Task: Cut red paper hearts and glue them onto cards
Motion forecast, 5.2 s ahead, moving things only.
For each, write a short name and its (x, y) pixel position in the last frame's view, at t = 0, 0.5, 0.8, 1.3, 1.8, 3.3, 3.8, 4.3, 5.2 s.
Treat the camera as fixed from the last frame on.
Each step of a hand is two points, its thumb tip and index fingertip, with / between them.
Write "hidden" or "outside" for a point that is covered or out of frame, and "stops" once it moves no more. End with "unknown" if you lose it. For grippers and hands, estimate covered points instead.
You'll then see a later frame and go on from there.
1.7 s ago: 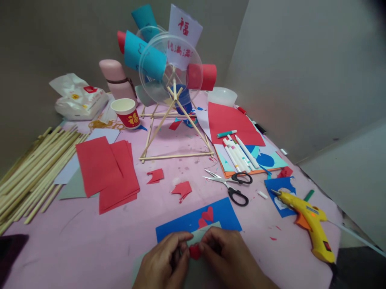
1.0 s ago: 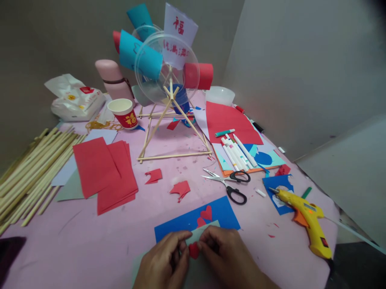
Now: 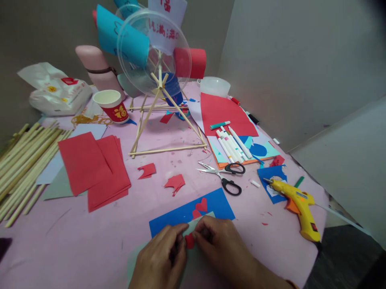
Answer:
left hand: (184, 240)/(189, 227) (184, 241)/(190, 228) (184, 241)/(190, 228) (185, 241)/(189, 226) (178, 262)/(184, 240) (180, 268)/(187, 241) (179, 266)/(186, 239) (179, 271)/(186, 245) (179, 272)/(186, 246)
right hand: (198, 235)/(195, 243) (198, 235)/(196, 243) (198, 235)/(195, 242) (197, 231)/(196, 239) (204, 216)/(205, 226) (204, 240)/(192, 249) (203, 240)/(193, 251) (202, 241)/(193, 250) (203, 240)/(196, 252)

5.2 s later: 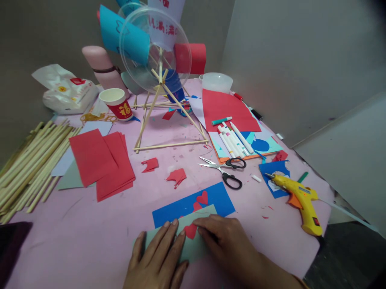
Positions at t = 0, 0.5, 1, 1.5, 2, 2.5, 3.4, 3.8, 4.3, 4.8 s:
right hand: (202, 230)/(196, 241) (202, 230)/(192, 233) (204, 235)/(191, 239) (203, 237)/(191, 240) (203, 236)/(192, 239) (205, 240)/(196, 242) (192, 253)/(185, 231) (198, 250)/(194, 233) stops

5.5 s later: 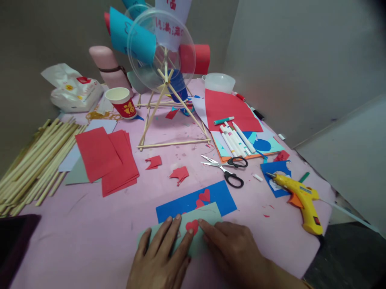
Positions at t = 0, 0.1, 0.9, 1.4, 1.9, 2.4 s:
left hand: (178, 253)/(194, 232) (178, 252)/(194, 231) (181, 253)/(191, 229) (180, 252)/(192, 229) (176, 255)/(184, 231) (182, 250)/(189, 224)
right hand: (209, 235)/(198, 225) (210, 235)/(197, 226) (208, 238)/(197, 229) (210, 238)/(196, 227) (215, 228)/(203, 219) (215, 225)/(203, 218)

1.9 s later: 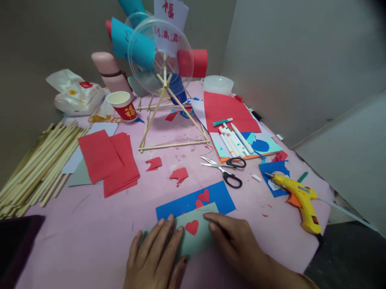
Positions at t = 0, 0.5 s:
left hand: (176, 255)/(184, 231) (182, 250)/(188, 224)

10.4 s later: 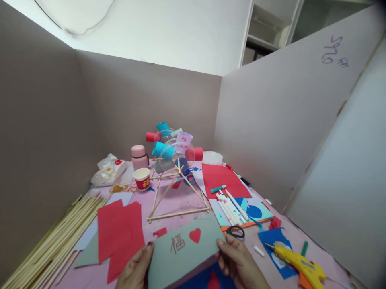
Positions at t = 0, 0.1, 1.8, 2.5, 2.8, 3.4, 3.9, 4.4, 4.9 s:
red paper heart: (195, 235) (193, 238) (198, 230) (191, 228) (188, 223) (191, 219) stops
grey-green card with red character: (185, 250) (183, 253) (188, 236) (183, 235) (181, 231) (184, 224) stops
blue card: (205, 279) (205, 279) (205, 279) (205, 279) (205, 279) (205, 279) outside outside outside
red paper heart: (213, 281) (213, 281) (213, 281) (213, 281) (213, 281) (213, 281) (216, 284) outside outside
right hand: (218, 239)/(216, 247) (216, 240)/(217, 249) (220, 223)/(217, 228) (206, 216)/(209, 225) (205, 213)/(205, 221) (219, 236)/(212, 233) outside/(208, 272) outside outside

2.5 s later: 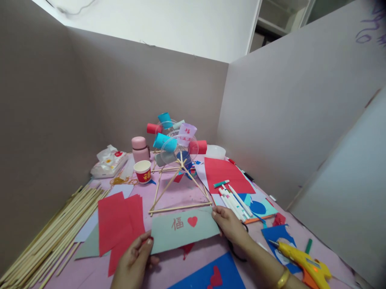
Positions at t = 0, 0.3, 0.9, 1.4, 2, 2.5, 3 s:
red paper heart: (192, 222) (190, 217) (193, 213) stops
grey-green card with red character: (185, 229) (182, 225) (186, 218) stops
blue card: (208, 278) (208, 278) (208, 278) outside outside outside outside
red paper heart: (216, 277) (216, 277) (216, 277) (219, 279) outside outside outside
left hand: (157, 237)/(153, 233) (156, 236)/(150, 229) (177, 255)/(177, 252) outside/(196, 280) outside outside outside
right hand: (208, 212)/(212, 220) (208, 208)/(208, 216) (222, 232)/(214, 229) outside/(210, 267) outside outside/(222, 286) outside

